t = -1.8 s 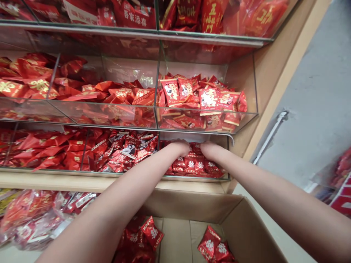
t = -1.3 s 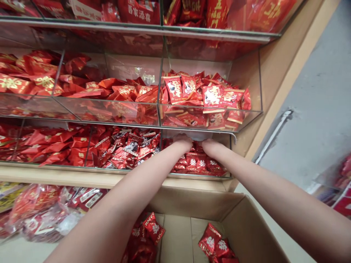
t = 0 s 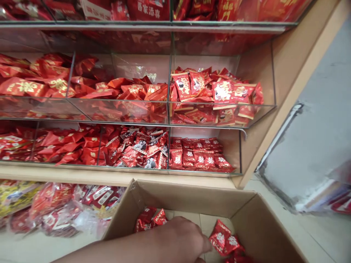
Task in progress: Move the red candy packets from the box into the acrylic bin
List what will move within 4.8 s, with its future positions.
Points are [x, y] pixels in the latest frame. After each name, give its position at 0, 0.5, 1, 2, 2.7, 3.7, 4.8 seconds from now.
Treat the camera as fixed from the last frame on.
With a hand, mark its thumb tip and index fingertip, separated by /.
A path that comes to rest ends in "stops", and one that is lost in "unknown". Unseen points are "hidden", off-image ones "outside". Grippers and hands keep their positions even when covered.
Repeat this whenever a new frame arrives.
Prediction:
red candy packet: hidden hidden [203, 201] [211, 205] [205, 200] [204, 205] [227, 163]
left hand: outside/[199, 259] [198, 225]/[203, 212] [205, 200]/[202, 183] [205, 189]/[213, 207] [212, 206]/[211, 210] [211, 207]/[213, 207] [179, 159]/[186, 158]

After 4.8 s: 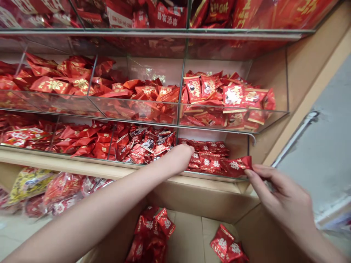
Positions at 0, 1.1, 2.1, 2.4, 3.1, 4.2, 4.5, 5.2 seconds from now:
red candy packet: [237, 167] [238, 157] [238, 180] [242, 182] [252, 184] [255, 189] [257, 189] [257, 194]
left hand: [187, 160]/[194, 159] [181, 165]/[188, 162] [183, 167]/[188, 164] [190, 159]/[193, 156] [207, 149]/[204, 146] [208, 152]/[205, 147] [208, 150]/[206, 145] [209, 167]/[207, 159]
right hand: [250, 178]/[250, 175] [241, 161]/[241, 161] [254, 192]/[252, 190] [260, 196]/[257, 194] [272, 197]/[268, 195] [276, 201]/[271, 198] [278, 203]/[272, 200] [278, 207]/[272, 203]

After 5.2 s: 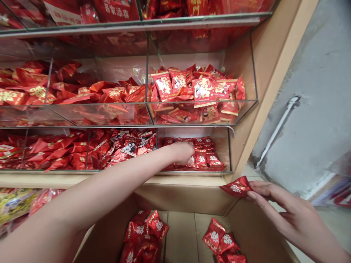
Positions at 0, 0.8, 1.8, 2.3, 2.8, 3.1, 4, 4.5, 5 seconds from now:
red candy packet: [237, 188] [241, 192] [243, 196] [243, 195] [239, 195] stops
left hand: [193, 165]/[192, 156] [192, 147]/[189, 147] [195, 152]/[190, 146] [193, 146]/[191, 143] [195, 148]/[193, 141] [197, 142]/[194, 139] [191, 147]/[187, 144] [192, 151]/[188, 146] [193, 150]/[190, 146]
right hand: [256, 199]/[251, 195] [259, 205]/[254, 200] [263, 209]/[257, 202] [261, 203]/[255, 202] [256, 206]/[251, 201] stops

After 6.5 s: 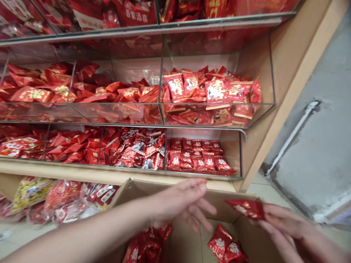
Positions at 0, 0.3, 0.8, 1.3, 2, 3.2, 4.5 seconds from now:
red candy packet: hidden [198, 209] [214, 156] [206, 147] hidden hidden hidden
left hand: [207, 187]/[210, 186] [204, 217]/[202, 191] [178, 188]/[186, 180] [180, 167]/[186, 155] [184, 166]/[187, 161] [184, 169]/[188, 161] [190, 170]/[191, 160]

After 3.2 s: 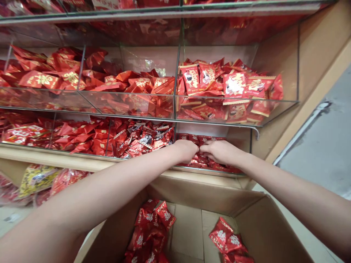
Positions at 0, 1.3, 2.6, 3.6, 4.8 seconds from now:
left hand: [191, 163]/[195, 155] [198, 164]/[198, 154] [205, 158]/[205, 155] [203, 150]/[203, 146] [206, 159]/[207, 157]
right hand: [207, 154]/[203, 156] [210, 149]/[209, 149] [213, 155]/[212, 153] [214, 146]/[211, 142] [214, 153]/[213, 150]

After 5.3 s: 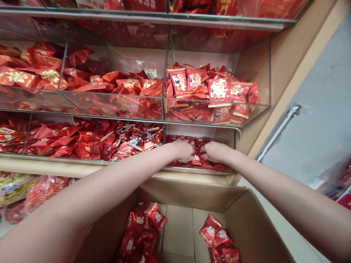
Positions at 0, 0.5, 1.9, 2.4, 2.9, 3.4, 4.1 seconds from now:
red candy packet: hidden hidden [197, 173] [197, 174] [202, 176] [199, 160] hidden
left hand: [195, 161]/[193, 156] [196, 159]/[195, 156] [203, 185]/[193, 153] [199, 182]/[193, 158] [202, 182]/[194, 156] [198, 182]/[184, 158] [195, 197]/[198, 178]
right hand: [203, 156]/[202, 155] [203, 158]/[203, 155] [198, 164]/[199, 162] [198, 164]/[197, 169] [206, 162]/[204, 168] [196, 156]/[195, 155] [174, 134]/[175, 131]

